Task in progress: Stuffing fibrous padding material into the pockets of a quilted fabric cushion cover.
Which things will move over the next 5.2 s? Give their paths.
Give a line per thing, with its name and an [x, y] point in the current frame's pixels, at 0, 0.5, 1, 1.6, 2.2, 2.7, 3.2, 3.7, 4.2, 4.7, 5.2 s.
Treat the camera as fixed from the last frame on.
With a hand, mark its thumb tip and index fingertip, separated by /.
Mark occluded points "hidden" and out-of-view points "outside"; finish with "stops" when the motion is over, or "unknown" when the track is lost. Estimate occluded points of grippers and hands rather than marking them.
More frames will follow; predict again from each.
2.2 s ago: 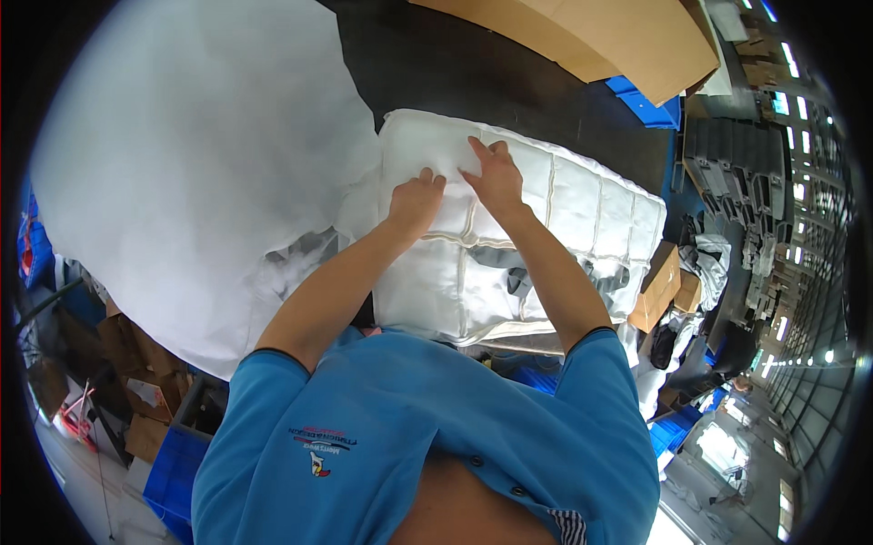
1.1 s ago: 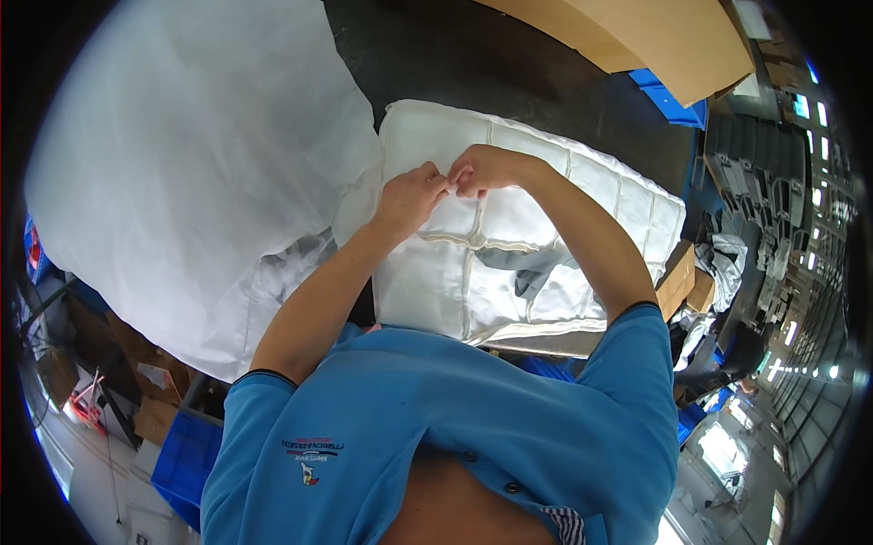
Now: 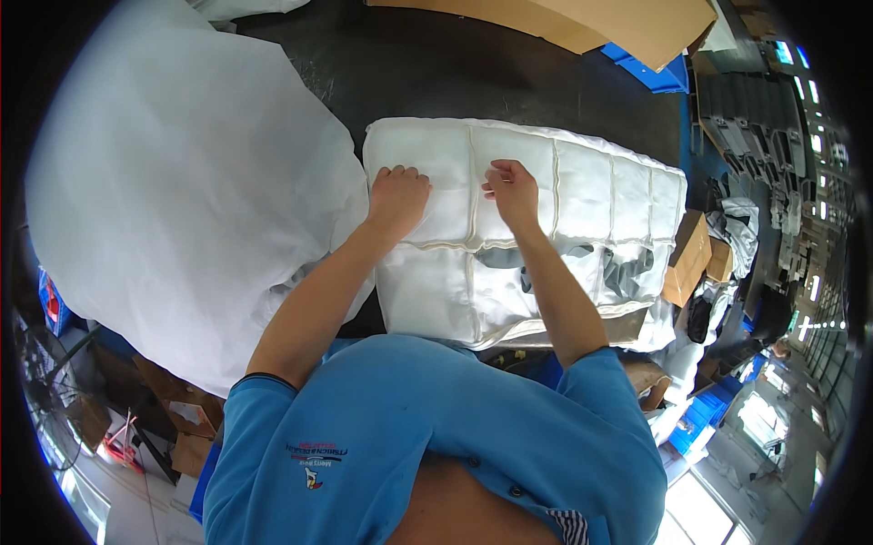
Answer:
left hand: [422, 192]/[422, 190] [415, 188]/[416, 185] [448, 202]/[444, 196] [425, 192]/[427, 184] [412, 182]/[413, 181] [396, 170]/[399, 167] [431, 195]/[438, 175] [403, 203]/[410, 191] [285, 296]/[285, 280] [358, 240]/[365, 225] [418, 180]/[422, 177]
right hand: [481, 181]/[482, 175] [441, 224]/[461, 191] [447, 246]/[463, 218] [468, 197]/[476, 177] [436, 216]/[445, 184] [431, 215]/[446, 192] [460, 207]/[469, 181] [431, 203]/[440, 188] [403, 217]/[431, 179] [420, 211]/[443, 181] [424, 208]/[443, 181]

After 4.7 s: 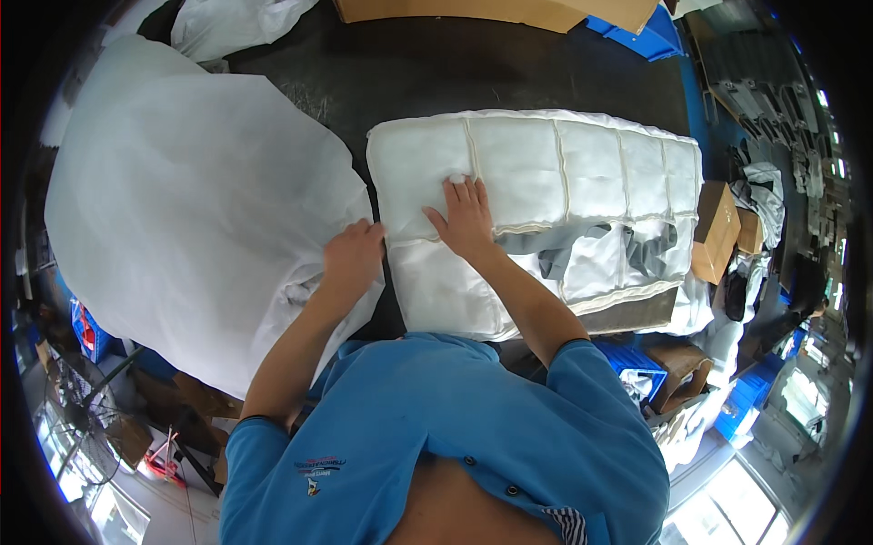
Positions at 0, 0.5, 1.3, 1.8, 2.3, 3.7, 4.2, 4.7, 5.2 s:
white quilted cushion cover: [536, 223] [546, 213] [515, 217] [516, 215] [512, 209] [534, 209] [566, 213] [585, 211] [578, 194]
left hand: [371, 246]/[376, 231] [422, 181]/[426, 179] [447, 230]/[439, 196] [449, 238]/[429, 194] [459, 243]/[443, 197] [419, 212]/[411, 172] [420, 228]/[409, 183] [397, 156]/[388, 115] [430, 271]/[406, 240]
right hand: [429, 212]/[448, 180] [431, 208]/[446, 179] [454, 216]/[463, 172] [448, 188]/[445, 178] [443, 188]/[447, 193] [412, 205]/[439, 174] [424, 228]/[453, 188] [543, 283]/[575, 271] [559, 253]/[570, 234]

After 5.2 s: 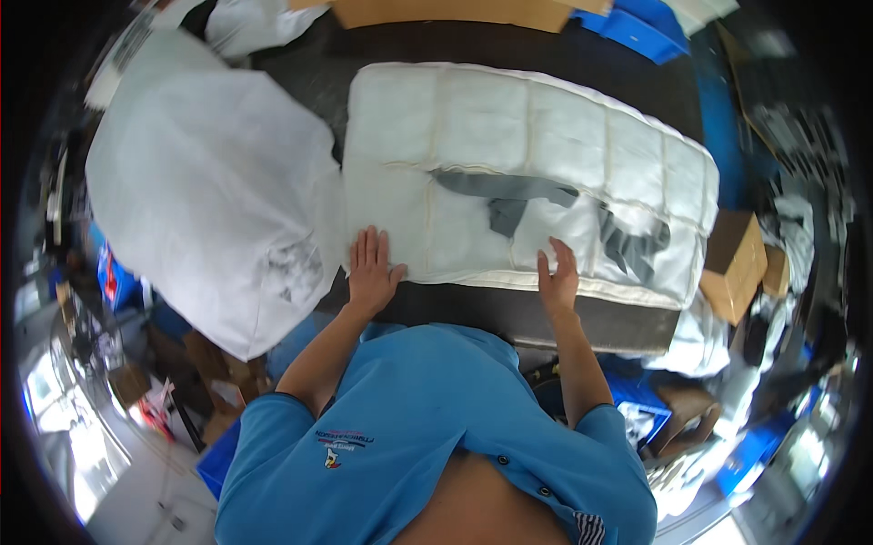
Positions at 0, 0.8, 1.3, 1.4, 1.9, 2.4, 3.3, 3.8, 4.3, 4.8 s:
white quilted cushion cover: [525, 184] [428, 193] stops
large white sack of stuffing: [211, 198] [213, 227] [214, 217] [211, 207] [206, 185] [203, 178] [215, 204] [203, 198] stops
clump of white fiber padding: hidden hidden hidden hidden hidden hidden hidden [410, 190] [356, 237] [431, 200]
left hand: [401, 264]/[381, 232] [202, 295]/[181, 302] [203, 296]/[225, 278] [212, 289]/[231, 277] [222, 278]/[231, 274] [232, 270]/[244, 275] [277, 272]/[277, 250] [297, 277]/[286, 243] [301, 261]/[301, 252] [299, 278]/[290, 250]
right hand: [534, 258]/[548, 240] [301, 283]/[290, 267] unknown

